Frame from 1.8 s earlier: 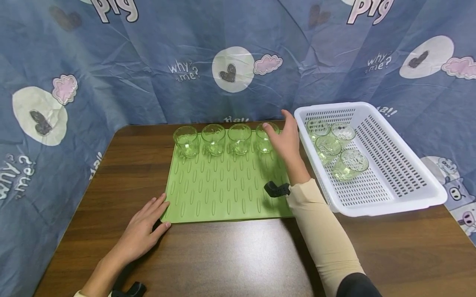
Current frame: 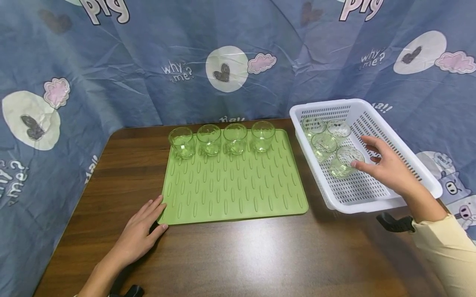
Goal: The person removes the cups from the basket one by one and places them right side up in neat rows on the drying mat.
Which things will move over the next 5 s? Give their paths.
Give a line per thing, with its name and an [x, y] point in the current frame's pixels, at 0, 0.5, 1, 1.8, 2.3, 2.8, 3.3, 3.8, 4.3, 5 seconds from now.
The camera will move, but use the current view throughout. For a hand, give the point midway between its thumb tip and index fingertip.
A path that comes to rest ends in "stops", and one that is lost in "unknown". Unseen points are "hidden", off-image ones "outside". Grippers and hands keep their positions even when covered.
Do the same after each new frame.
clear green glass cup: [346, 163] [346, 163] [346, 163] [346, 162] [352, 158] [356, 154] [370, 139] [373, 143] [354, 131] [304, 135]
right hand: [347, 149] [343, 152] [340, 157] [337, 159] [342, 152] [343, 151] [357, 135] [361, 138] [341, 129] [291, 134]

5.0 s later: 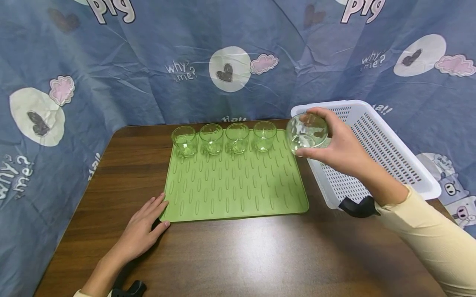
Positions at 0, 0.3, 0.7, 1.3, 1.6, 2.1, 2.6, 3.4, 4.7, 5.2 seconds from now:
clear green glass cup: [306, 134] [272, 140] [242, 142] [219, 159] [205, 167] [191, 174] [179, 185] stops
right hand: [293, 133] [261, 138] [231, 143] [207, 159] [194, 164] [180, 169] [168, 179] [167, 183] [173, 178] [189, 176]

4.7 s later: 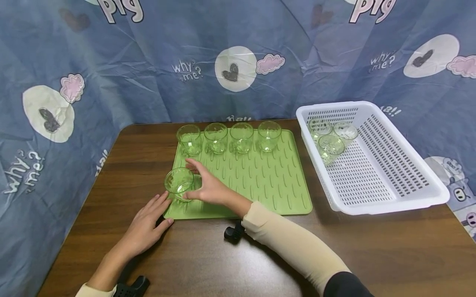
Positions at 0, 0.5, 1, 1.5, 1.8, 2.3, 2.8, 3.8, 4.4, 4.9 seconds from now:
right hand: [177, 176] [194, 175] [203, 176] [257, 147] [299, 117] [335, 109] [343, 118] [334, 129] stops

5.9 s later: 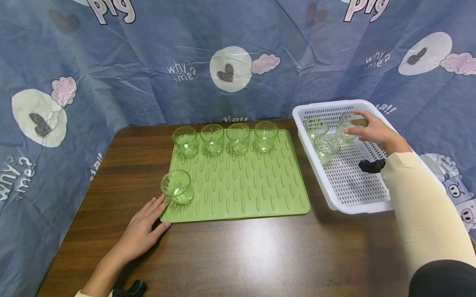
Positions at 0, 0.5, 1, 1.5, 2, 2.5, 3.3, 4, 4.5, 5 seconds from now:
clear green glass cup: [350, 128] [354, 120] [351, 109] [329, 105] [296, 119] [263, 130] [220, 149] [213, 173] [212, 184] [212, 185]
right hand: [340, 120] [343, 112] [339, 102] [318, 101] [284, 115] [251, 128] [210, 148] [204, 169] [203, 180] [203, 182]

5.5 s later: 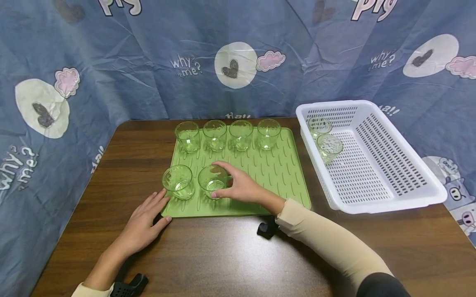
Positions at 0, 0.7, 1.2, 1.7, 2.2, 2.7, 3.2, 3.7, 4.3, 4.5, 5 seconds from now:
right hand: [205, 178] [203, 178] [204, 177] [216, 164] [226, 166] [268, 148] [317, 118] [327, 123] [320, 143] [319, 145] [318, 146]

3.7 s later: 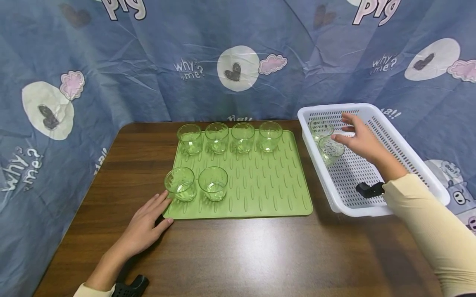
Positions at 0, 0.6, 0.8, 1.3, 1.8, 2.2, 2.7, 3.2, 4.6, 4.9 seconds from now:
clear green glass cup: [331, 151] [331, 151] [331, 151] [330, 150] [330, 150] [330, 150] [331, 151] [336, 148] [335, 129] [330, 130]
right hand: [328, 126] [322, 145] [321, 147] [320, 148] [318, 148] [318, 149] [319, 150] [324, 145] [321, 126] [315, 127]

